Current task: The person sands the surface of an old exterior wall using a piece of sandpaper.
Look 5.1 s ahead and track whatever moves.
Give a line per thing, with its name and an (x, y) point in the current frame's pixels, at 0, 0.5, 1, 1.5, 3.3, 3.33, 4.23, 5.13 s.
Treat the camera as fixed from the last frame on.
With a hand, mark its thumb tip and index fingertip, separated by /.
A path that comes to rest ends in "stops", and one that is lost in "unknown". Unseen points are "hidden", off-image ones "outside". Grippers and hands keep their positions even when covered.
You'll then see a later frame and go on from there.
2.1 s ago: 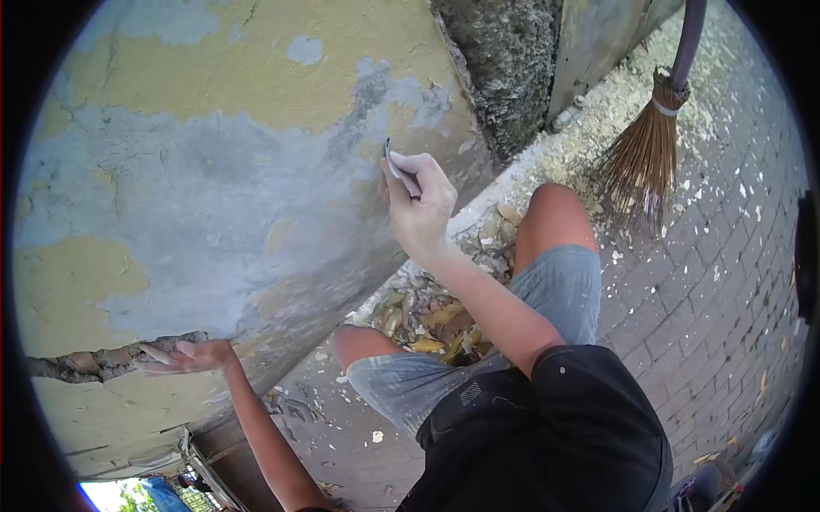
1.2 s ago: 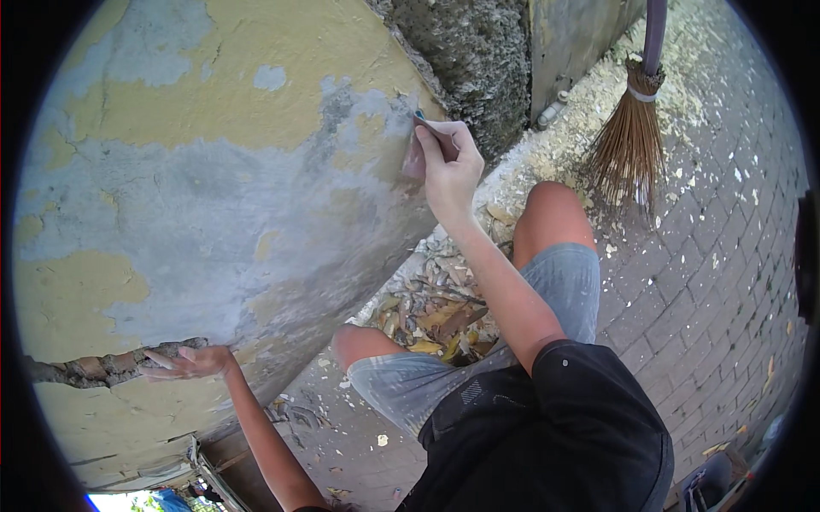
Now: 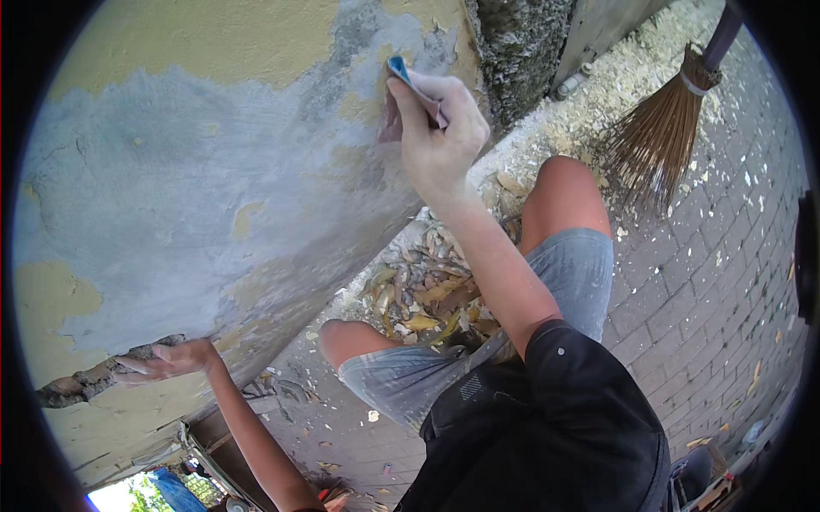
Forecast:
folded reddish-brown sandpaper with blue backing: (410, 100) (433, 112) (382, 121) (394, 109) (461, 33) (462, 36) (444, 78) (448, 166)
left hand: (151, 353)/(114, 355) (155, 357)/(116, 349) (155, 354)/(116, 348) (155, 347)/(119, 343) (153, 348)/(117, 343) (154, 348)/(118, 344) (156, 347)/(120, 339) (156, 340)/(120, 329)
right hand: (393, 87)/(405, 79) (424, 98)/(425, 103) (371, 117)/(371, 108) (387, 112)/(385, 98) (453, 17)/(455, 26) (459, 25)/(461, 35) (446, 65)/(451, 66) (462, 151)/(457, 155)

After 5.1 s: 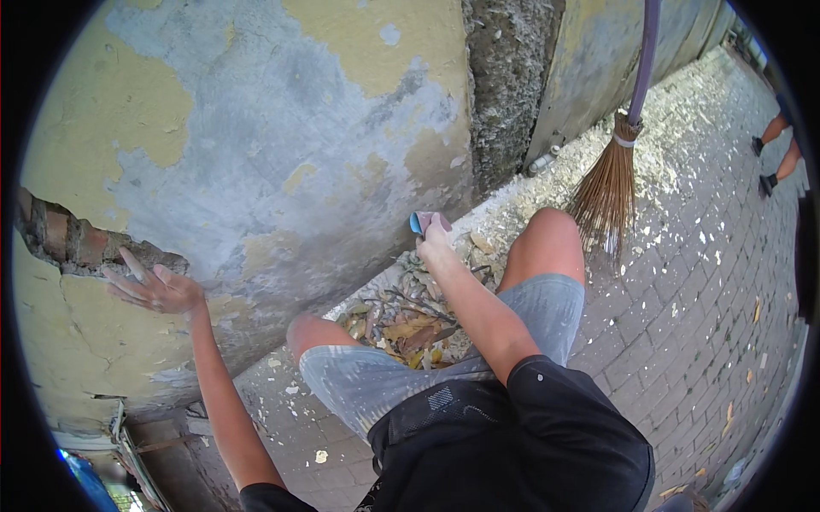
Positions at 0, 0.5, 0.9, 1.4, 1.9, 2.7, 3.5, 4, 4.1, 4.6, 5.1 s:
folded reddish-brown sandpaper with blue backing: (425, 224) (441, 157) (447, 189) (450, 179) (449, 202) (441, 227) (438, 196) (438, 179) (426, 179) (439, 163) (435, 158)
right hand: (440, 212)/(434, 216) (445, 141)/(444, 139) (440, 183)/(443, 182) (444, 168)/(447, 170) (461, 189)/(455, 194) (450, 219)/(442, 220) (450, 178)/(442, 182) (427, 169)/(430, 174) (416, 172)/(422, 178) (423, 159)/(436, 142) (426, 149)/(436, 139)

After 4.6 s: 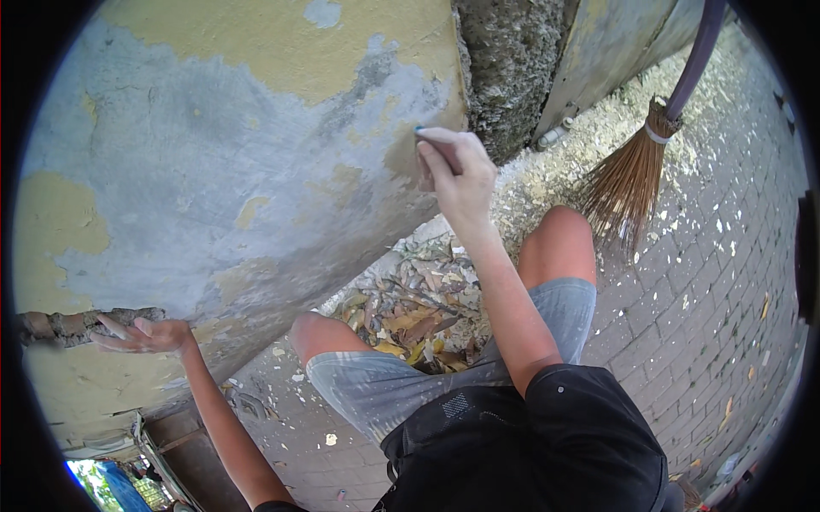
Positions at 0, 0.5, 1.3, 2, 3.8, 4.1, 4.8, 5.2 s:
folded reddish-brown sandpaper with blue backing: (436, 155) (430, 148) (360, 216) (374, 177) (319, 197) (294, 216) (303, 178) (298, 216)
left hand: (133, 323)/(96, 310) (135, 321)/(100, 309) (132, 321)/(99, 305) (135, 322)/(100, 305) (279, 368)/(279, 355) unknown
right hand: (416, 150)/(431, 129) (418, 137)/(431, 123) (365, 202)/(352, 192) (370, 173)/(365, 165) (313, 189)/(310, 186) (287, 193)/(284, 191) (300, 170)/(289, 171) (285, 196)/(285, 194)

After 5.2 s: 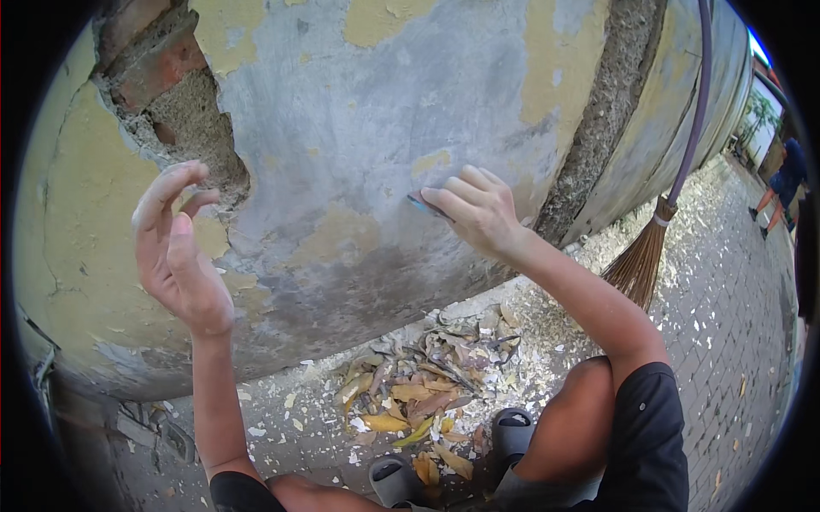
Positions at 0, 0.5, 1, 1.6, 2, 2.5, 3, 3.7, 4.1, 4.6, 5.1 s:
folded reddish-brown sandpaper with blue backing: (430, 207) (430, 130) (388, 232) (368, 239) (359, 233) (342, 196) (358, 254) (372, 246) (323, 257) (348, 239) (461, 192)
left hand: (170, 221)/(174, 167) (215, 211)/(198, 161) (223, 202)/(214, 156) (234, 209)/(233, 165) (232, 202)/(234, 163) (232, 204)/(236, 167) (235, 200)/(240, 162) stops
right hand: (429, 185)/(435, 182) (414, 137)/(428, 133) (374, 237)/(377, 236) (379, 236)/(370, 226) (366, 219)/(363, 207) (351, 203)/(362, 207) (369, 250)/(375, 254) (381, 239)/(384, 243) (336, 243)/(342, 252) (353, 232)/(356, 238) (456, 186)/(464, 188)

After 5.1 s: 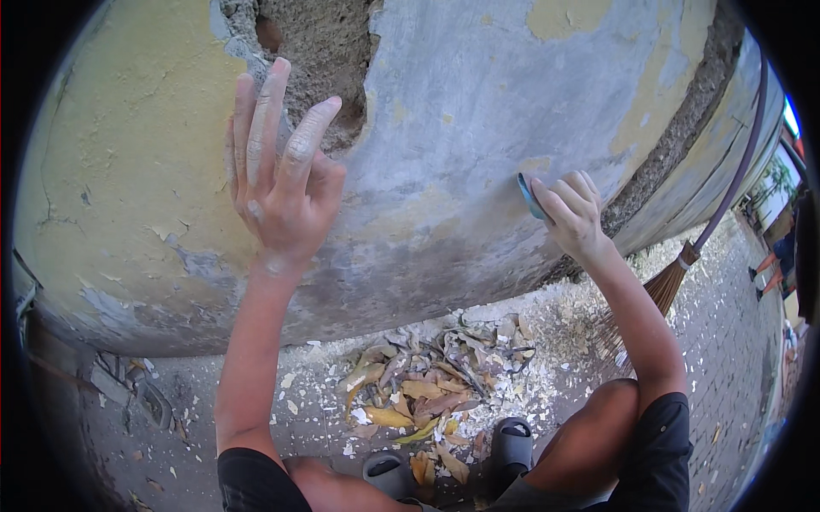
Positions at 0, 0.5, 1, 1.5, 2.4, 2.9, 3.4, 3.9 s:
folded reddish-brown sandpaper with blue backing: (533, 198) (382, 227) (390, 218) (509, 218) (354, 224) (337, 257) (333, 248) (348, 251)
left hand: (306, 147)/(340, 100) (301, 147)/(330, 100) (304, 149)/(339, 105) (312, 141)/(337, 102) (279, 158)/(289, 114) (224, 194)/(204, 127) (233, 192)/(236, 114) (238, 186)/(249, 116)
right hand: (527, 192)/(539, 195) (391, 227)/(403, 234) (401, 217)/(400, 220) (501, 208)/(511, 217) (373, 229)/(371, 229) (354, 265)/(348, 261) (359, 255)/(352, 251) (372, 255)/(362, 253)

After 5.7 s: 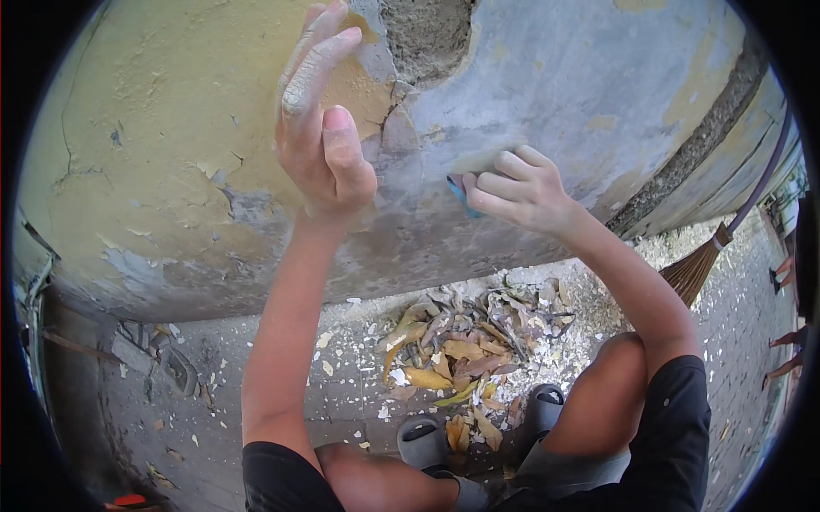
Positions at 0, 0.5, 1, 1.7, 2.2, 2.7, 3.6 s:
folded reddish-brown sandpaper with blue backing: (464, 193) (437, 176) (400, 201) (429, 211) (385, 223) (457, 193) (484, 186)
left hand: (329, 109)/(329, 27) (345, 107)/(351, 26) (339, 102)/(345, 25) (348, 108)/(357, 36) (339, 110)/(344, 30) (340, 110)/(347, 29) (335, 105)/(347, 32)
right hand: (469, 194)/(463, 193) (451, 181)/(454, 182) (427, 207)/(422, 210) (449, 219)/(444, 218) (407, 226)/(411, 230) (471, 195)/(478, 202) (496, 189)/(504, 197)

